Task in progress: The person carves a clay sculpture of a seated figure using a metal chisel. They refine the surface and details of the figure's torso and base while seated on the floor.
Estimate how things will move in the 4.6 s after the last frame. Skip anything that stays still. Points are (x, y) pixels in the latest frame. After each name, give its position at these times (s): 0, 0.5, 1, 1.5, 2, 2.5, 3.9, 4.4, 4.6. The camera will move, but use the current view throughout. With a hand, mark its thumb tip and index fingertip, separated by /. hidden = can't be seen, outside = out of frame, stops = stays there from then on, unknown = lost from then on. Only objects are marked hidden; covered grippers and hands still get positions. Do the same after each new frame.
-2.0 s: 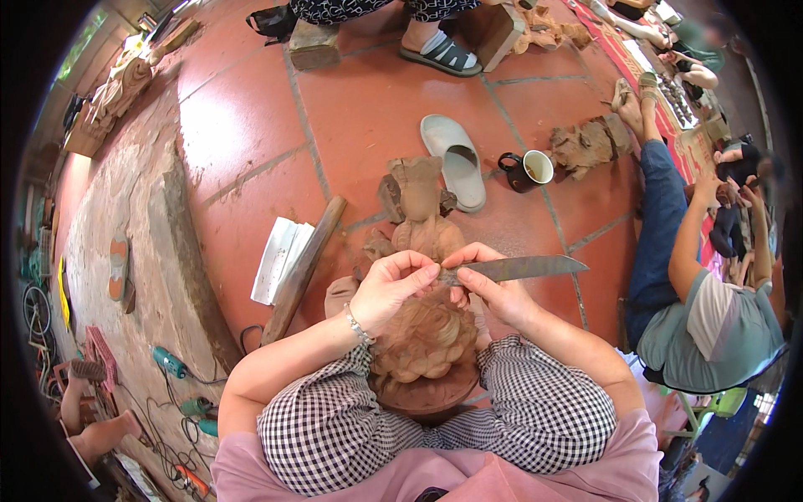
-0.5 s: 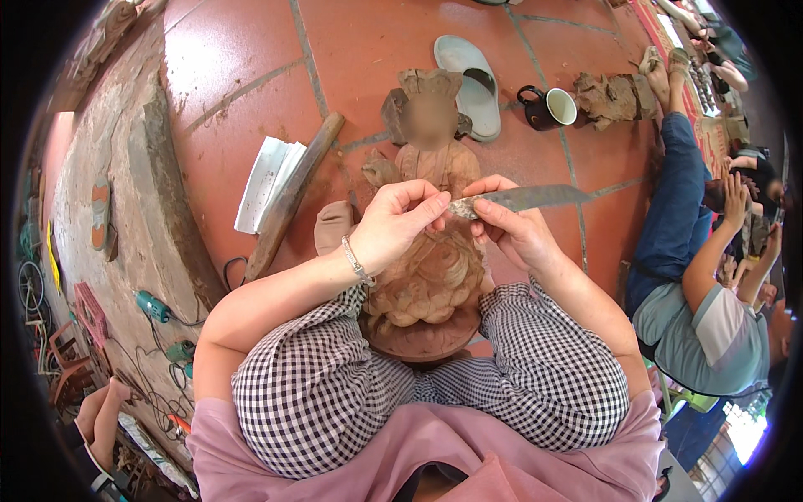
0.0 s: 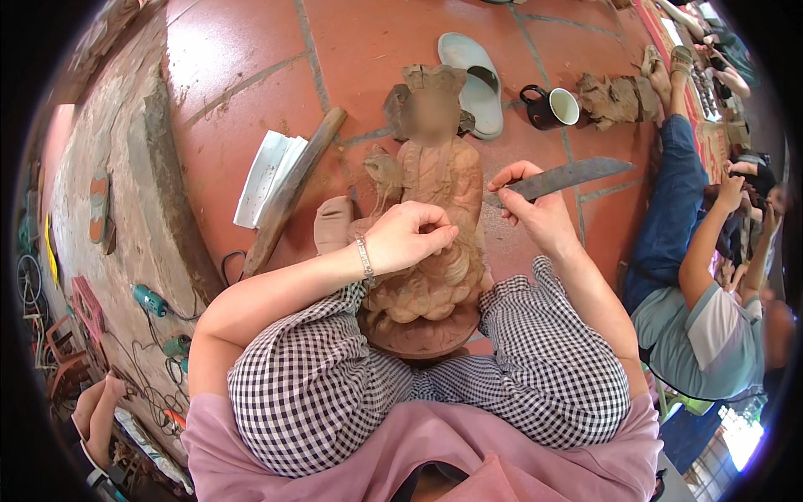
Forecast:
flat metal carving blade: (561, 177) (454, 182) (490, 247) (521, 178) (527, 184) (514, 182) (528, 186) (531, 163) (527, 178)
left hand: (455, 234)/(442, 244) (461, 210)/(460, 214) (475, 234)/(471, 251) (459, 320)/(478, 301) (451, 298)/(465, 296) (457, 288)/(467, 286) stops
right hand: (502, 189)/(500, 182) (465, 246)/(472, 219) (474, 215)/(459, 181) (470, 194)/(476, 167) (469, 190)/(470, 169) (468, 188)/(469, 169) (480, 192)/(482, 180) (481, 176)/(483, 167) (481, 184)/(481, 168)

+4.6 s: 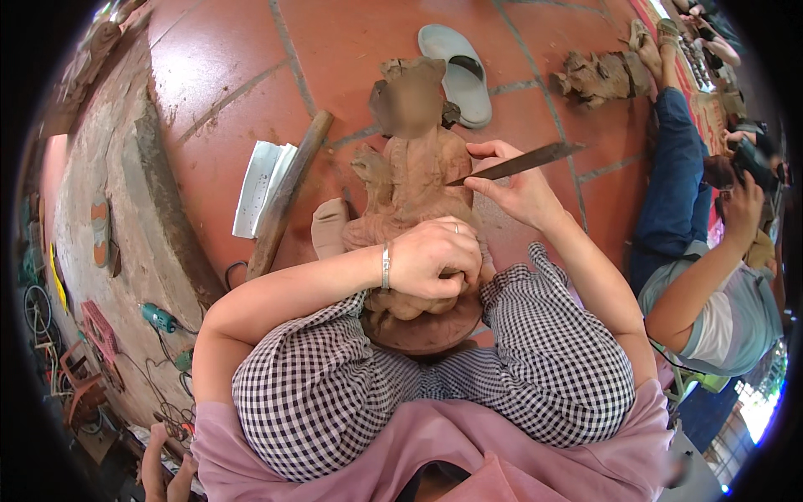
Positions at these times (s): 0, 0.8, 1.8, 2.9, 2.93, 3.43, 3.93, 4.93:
flat metal carving blade: (518, 163) (499, 145) (524, 188) (518, 175) (519, 171) (521, 195) (522, 191) (524, 180)
right hand: (471, 174)/(470, 157) (460, 177)/(469, 159) (478, 188)/(474, 181) (479, 181)/(474, 178) (480, 179)/(475, 176) (480, 191)/(476, 189) (476, 192)/(476, 198) (466, 192)/(470, 191)

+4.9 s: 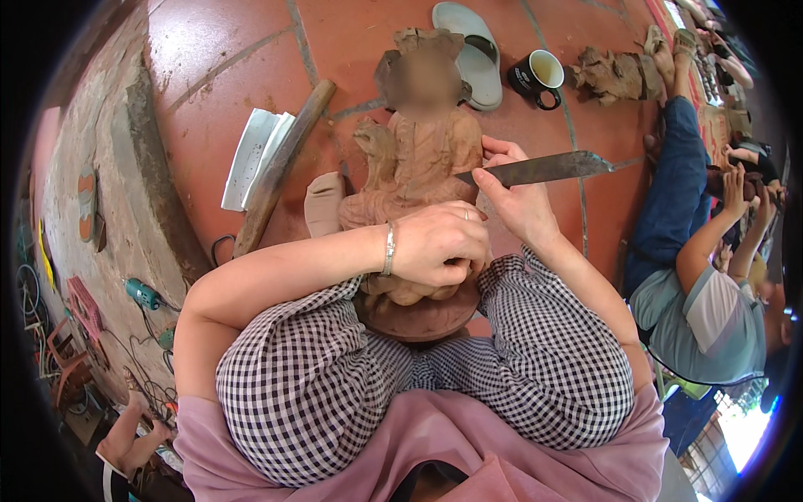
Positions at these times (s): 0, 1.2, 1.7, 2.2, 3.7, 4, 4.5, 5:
flat metal carving blade: (534, 169) (521, 194) (516, 194) (520, 210) (531, 184) (530, 188) (531, 187) (524, 194)
left hand: (462, 268)/(470, 267) (440, 178)/(445, 168) (445, 184)/(448, 175) (452, 184)/(454, 175) (454, 176)/(454, 167) (453, 180)/(452, 171) stops
right hand: (473, 176)/(477, 175) (465, 189)/(469, 186) (470, 190)/(467, 186) (474, 198)/(475, 190) (480, 179)/(482, 179) (475, 182)/(479, 183) (483, 182)/(481, 181) (481, 187)/(478, 185)

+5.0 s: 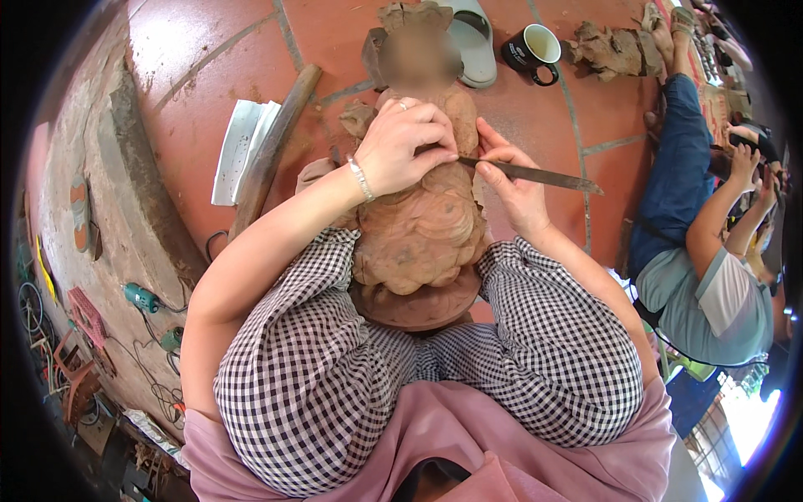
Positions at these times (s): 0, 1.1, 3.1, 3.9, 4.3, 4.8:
flat metal carving blade: (524, 173) (515, 178) (534, 152) (527, 171) (500, 204) (497, 202)
left hand: (446, 159)/(444, 152) (452, 165)/(449, 159) (438, 152)/(443, 141) (423, 164)/(434, 150) (438, 176)/(437, 167) (440, 167)/(439, 162)
right hand: (479, 167)/(476, 164) (490, 176)/(480, 169) (509, 146)/(502, 146) (494, 163)/(492, 157) (477, 200)/(470, 187) (474, 197)/(467, 179)

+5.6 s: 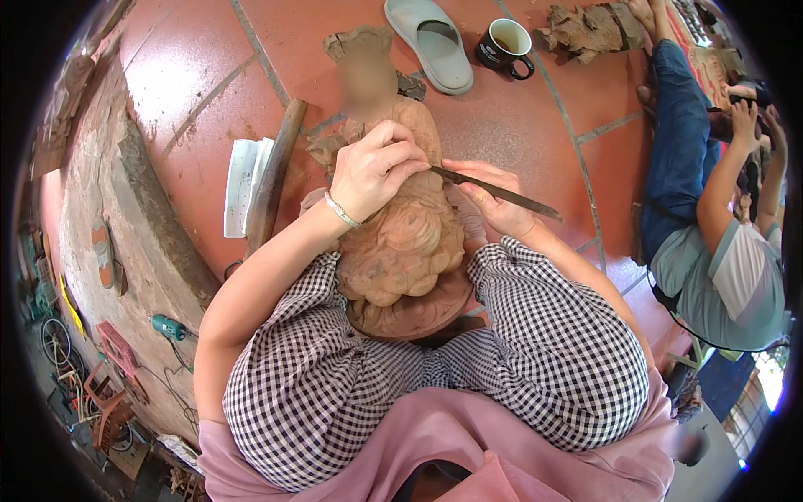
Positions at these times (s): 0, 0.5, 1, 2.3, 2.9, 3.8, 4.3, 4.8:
flat metal carving blade: (487, 188) (482, 203) (483, 189) (488, 197) (461, 182) (470, 168) (459, 173) (459, 180)
right hand: (459, 194)/(450, 177) (457, 198)/(448, 177) (455, 193)/(448, 176) (517, 189)/(495, 194) (459, 189)/(474, 187) (463, 181)/(485, 178) stops

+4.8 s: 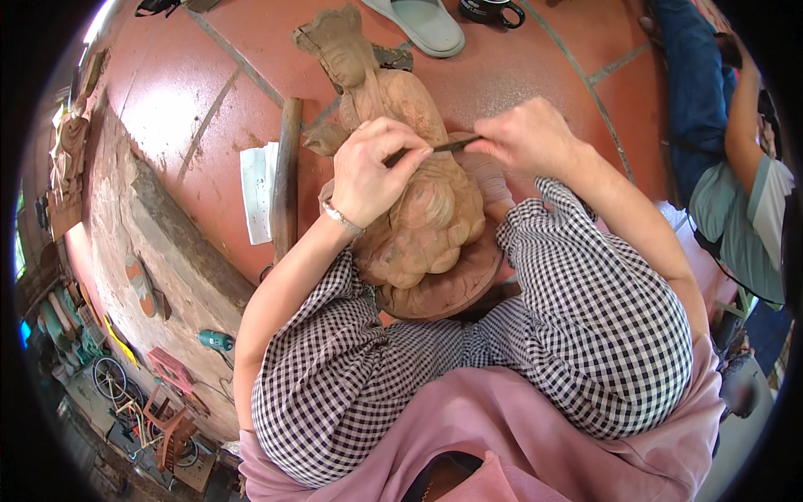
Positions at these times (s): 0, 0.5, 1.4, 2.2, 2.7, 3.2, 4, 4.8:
flat metal carving blade: (467, 142) (466, 125) (458, 114) (444, 106) (436, 88) (440, 112) (444, 89) (449, 105)
left hand: (421, 151)/(417, 145) (425, 138)/(420, 132) (417, 131)/(412, 127) (410, 135)/(405, 130) (408, 120)/(400, 116) (414, 131)/(406, 128) (415, 117)/(406, 112) (418, 125)/(409, 121)
right hand: (470, 146)/(497, 134) (471, 132)/(497, 120) (464, 116)/(490, 98) (458, 104)/(476, 83) (465, 81)/(480, 69) (476, 96)/(486, 85) (462, 96)/(483, 79) (465, 110)/(489, 85)

